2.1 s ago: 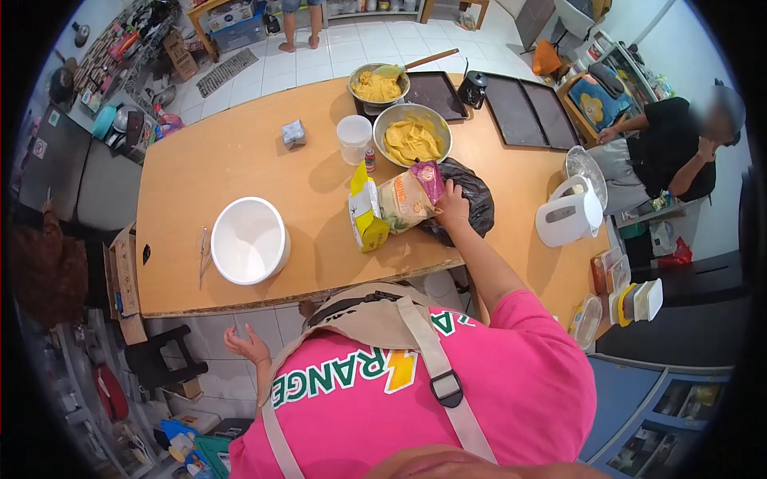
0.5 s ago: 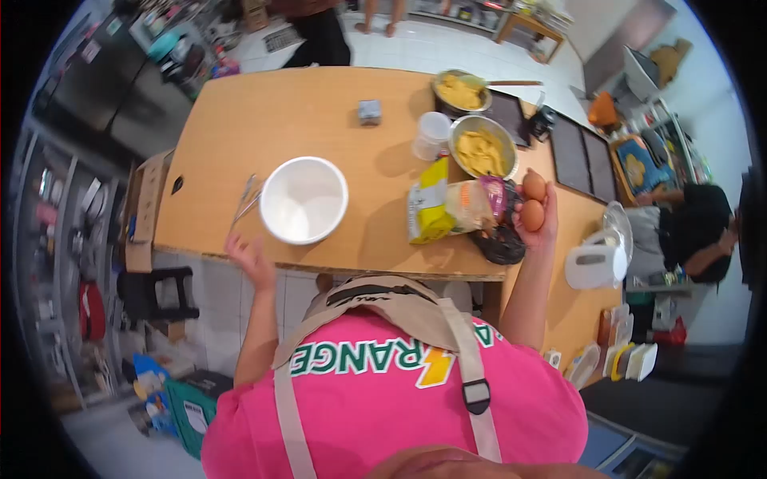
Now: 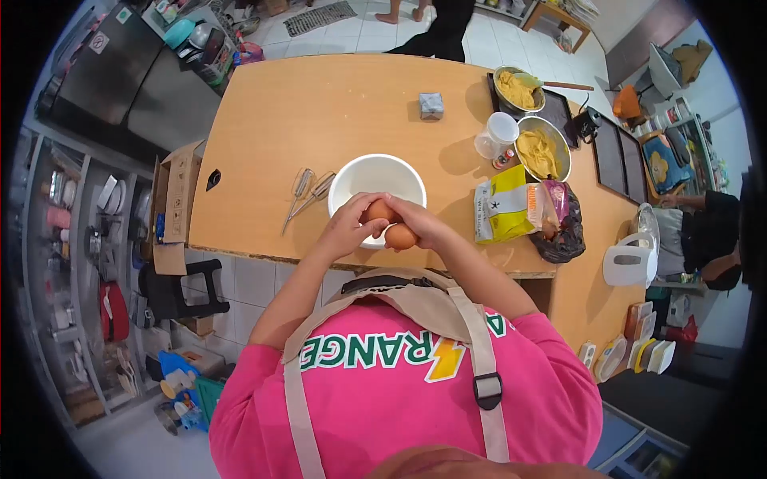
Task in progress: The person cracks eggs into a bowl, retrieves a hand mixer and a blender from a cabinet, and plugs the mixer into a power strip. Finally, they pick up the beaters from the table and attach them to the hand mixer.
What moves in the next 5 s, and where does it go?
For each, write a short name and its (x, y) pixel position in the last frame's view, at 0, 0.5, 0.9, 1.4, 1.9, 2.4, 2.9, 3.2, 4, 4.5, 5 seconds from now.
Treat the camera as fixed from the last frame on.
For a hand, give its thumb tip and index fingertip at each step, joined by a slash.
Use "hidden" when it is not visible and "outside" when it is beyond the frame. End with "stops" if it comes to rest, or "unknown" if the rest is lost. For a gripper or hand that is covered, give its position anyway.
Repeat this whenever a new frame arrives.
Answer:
brown egg: (381, 212) (351, 180) (352, 181) (352, 177) (359, 176) (360, 171) (363, 173) (364, 175) (361, 163) (348, 134) (348, 132)
brown egg: (400, 236) (401, 192) (383, 182) (384, 181) (393, 200) (388, 196) (386, 198) hidden hidden hidden hidden
left hand: (384, 220)/(385, 193) (369, 201)/(364, 173) (368, 206)/(367, 178) (368, 202)/(368, 173) (367, 204)/(372, 176) (366, 195)/(373, 175) (367, 197)/(372, 176) (360, 196)/(370, 178) (352, 189)/(370, 174) (342, 179)/(362, 163) (342, 179)/(363, 162)
right hand: (385, 190)/(372, 208) (391, 194)/(400, 175) (374, 186)/(384, 159) (372, 188)/(381, 167) (372, 199)/(380, 182) (372, 196)/(381, 177) (375, 197)/(380, 178) (380, 197)/(382, 179) (387, 190)/(381, 173) (387, 177)/(376, 155) (387, 177)/(374, 152)

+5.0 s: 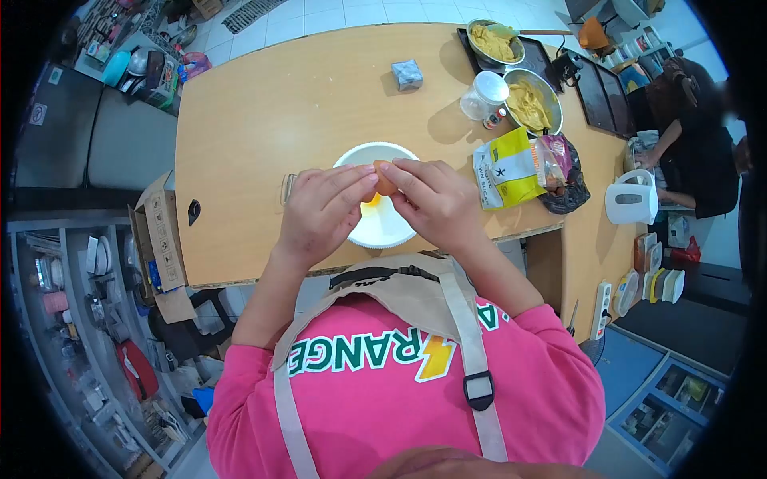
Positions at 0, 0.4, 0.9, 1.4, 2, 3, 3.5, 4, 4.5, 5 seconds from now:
brown egg: (381, 177) (365, 179) (378, 187) (455, 130) (459, 143) stops
brown egg: hidden (406, 202) (398, 214) (453, 157) hidden (374, 194) stops
left hand: (349, 197)/(373, 176) (358, 193)/(350, 162) (375, 208)/(368, 171) (355, 203)/(332, 162) (336, 212)/(315, 178) (379, 208)/(371, 175) (376, 205)/(367, 179) (376, 207)/(370, 180) (373, 200)/(366, 177) (368, 198)/(367, 178)
right hand: (402, 185)/(386, 163) (387, 192)/(382, 174) (391, 190)/(381, 178) (460, 129)/(450, 132) (456, 151)/(453, 155) (381, 171)/(376, 178) (367, 197)/(376, 197) (384, 176)/(392, 183) (376, 194)/(375, 173) (381, 193)/(376, 174)

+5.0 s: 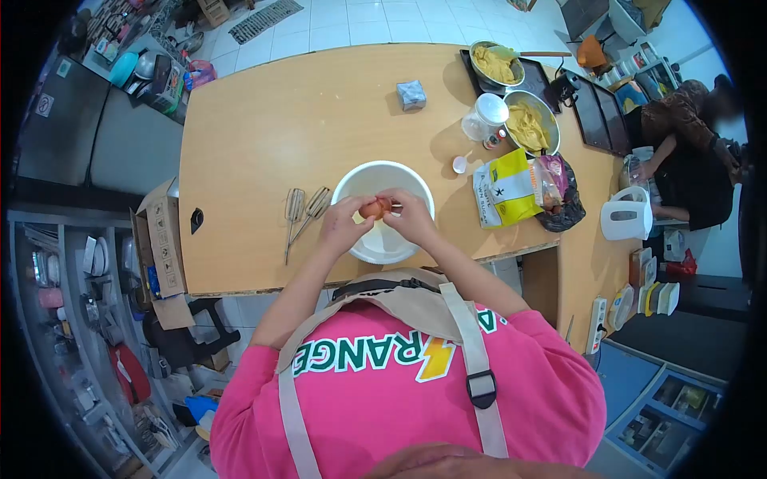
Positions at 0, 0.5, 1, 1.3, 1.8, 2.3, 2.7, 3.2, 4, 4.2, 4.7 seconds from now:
brown egg: (375, 208) (371, 195) (373, 201) (374, 201) (371, 204) (382, 199) (391, 202) (461, 188) (467, 179) stops
left hand: (372, 215)/(373, 195) (364, 206)/(371, 186) (357, 217)/(359, 193) (357, 218)/(359, 193) (357, 216)/(360, 191) (378, 212)/(370, 188) (386, 215)/(370, 177) (346, 216)/(314, 181) (336, 219)/(307, 186) (335, 213)/(306, 183) unknown
right hand: (385, 210)/(381, 192) (399, 197)/(389, 183) (408, 203)/(399, 194) (405, 202)/(397, 192) (403, 202)/(391, 192) (395, 207)/(403, 179) (400, 209)/(404, 187) (459, 189)/(466, 191) (586, 186)/(592, 188) (591, 186)/(590, 184) (547, 204)/(557, 192)

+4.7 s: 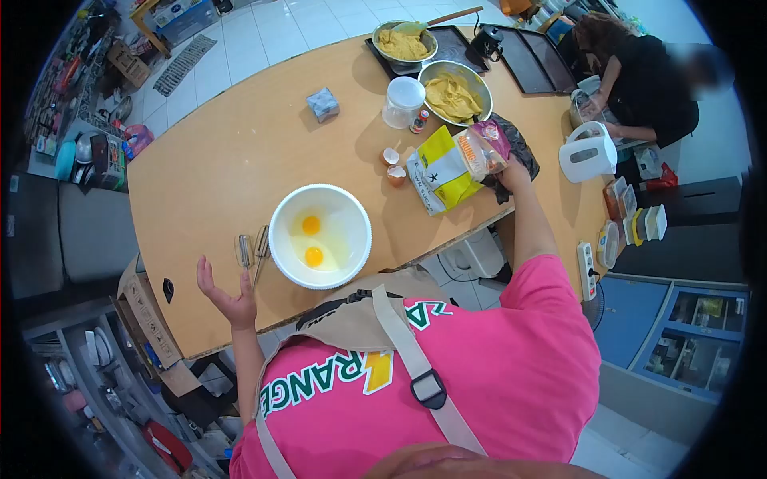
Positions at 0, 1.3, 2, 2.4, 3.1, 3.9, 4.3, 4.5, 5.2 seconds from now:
brown egg: hidden hidden hidden hidden hidden (350, 200) (295, 247) (282, 239) (299, 245)
brown egg: hidden hidden hidden hidden hidden (369, 210) (333, 235) (332, 228) (305, 239)
right hand: (496, 169)/(503, 153) (498, 174)/(507, 155) (516, 137)/(515, 140) (516, 138)/(517, 139) (512, 137)/(515, 138) (359, 221)/(356, 178) (311, 248)/(312, 223) (331, 211)/(324, 210) (293, 246)/(295, 227)

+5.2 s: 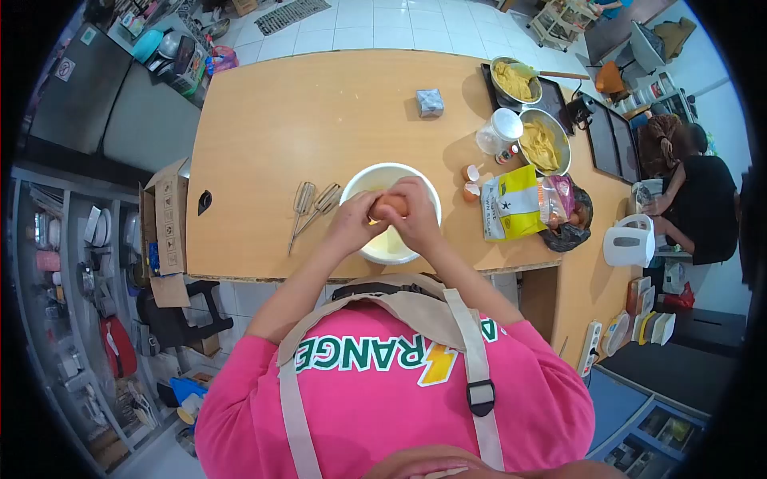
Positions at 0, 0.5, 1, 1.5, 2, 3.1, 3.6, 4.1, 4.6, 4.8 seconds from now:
brown egg: (379, 210) (383, 202) (387, 200) (384, 201) (386, 202) (396, 188) (397, 188) (389, 207) (393, 207) (404, 202)
brown egg: (394, 205) (418, 191) (411, 208) (406, 211) (403, 212) hidden hidden hidden (414, 214) (421, 225)
left hand: (389, 220)/(385, 190) (386, 217)/(384, 187) (386, 214)/(384, 184) (383, 211)/(381, 190) (382, 210)/(381, 191) (372, 206)/(387, 189) (371, 206)/(387, 189) (373, 216)/(379, 195) (381, 217)/(385, 190) (389, 221)/(389, 181)
right hand: (380, 206)/(391, 190) (405, 189)/(408, 183) (390, 208)/(395, 185) (388, 210)/(394, 187) (389, 210)/(394, 191) (413, 195)/(401, 183) (413, 196)/(402, 184) (407, 215)/(404, 207) (401, 217)/(399, 198) (413, 210)/(409, 195)

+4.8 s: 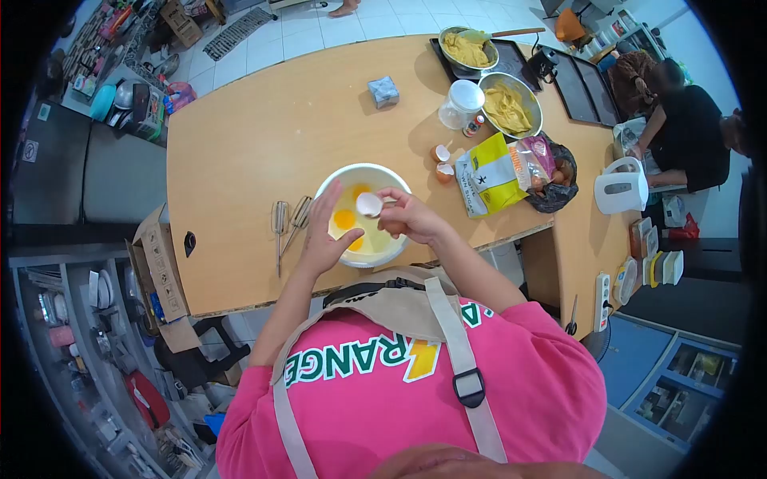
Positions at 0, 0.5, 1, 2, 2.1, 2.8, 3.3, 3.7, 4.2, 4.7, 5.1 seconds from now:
brown egg: (369, 205) (449, 192) (447, 186) (440, 189) stops
brown egg: (393, 223) (446, 217) (445, 211) (426, 188) (391, 196) (349, 221) (353, 219) (352, 214) stops
left hand: (359, 226)/(349, 187) (305, 223)/(276, 194) (302, 229)/(276, 203) (316, 228)/(295, 201) (340, 227)/(323, 193) (363, 227)/(356, 201) (359, 227)/(353, 202) (358, 225)/(350, 199) (356, 217)/(352, 196) stops
right hand: (381, 210)/(375, 194) (449, 192)/(449, 195) (451, 188)/(450, 190) (420, 191)/(429, 170) (398, 184)/(394, 176) (346, 215)/(357, 217) (350, 213)/(351, 213) (364, 196)/(374, 195) (359, 216)/(361, 194) (357, 216)/(357, 196) (358, 219)/(359, 200)

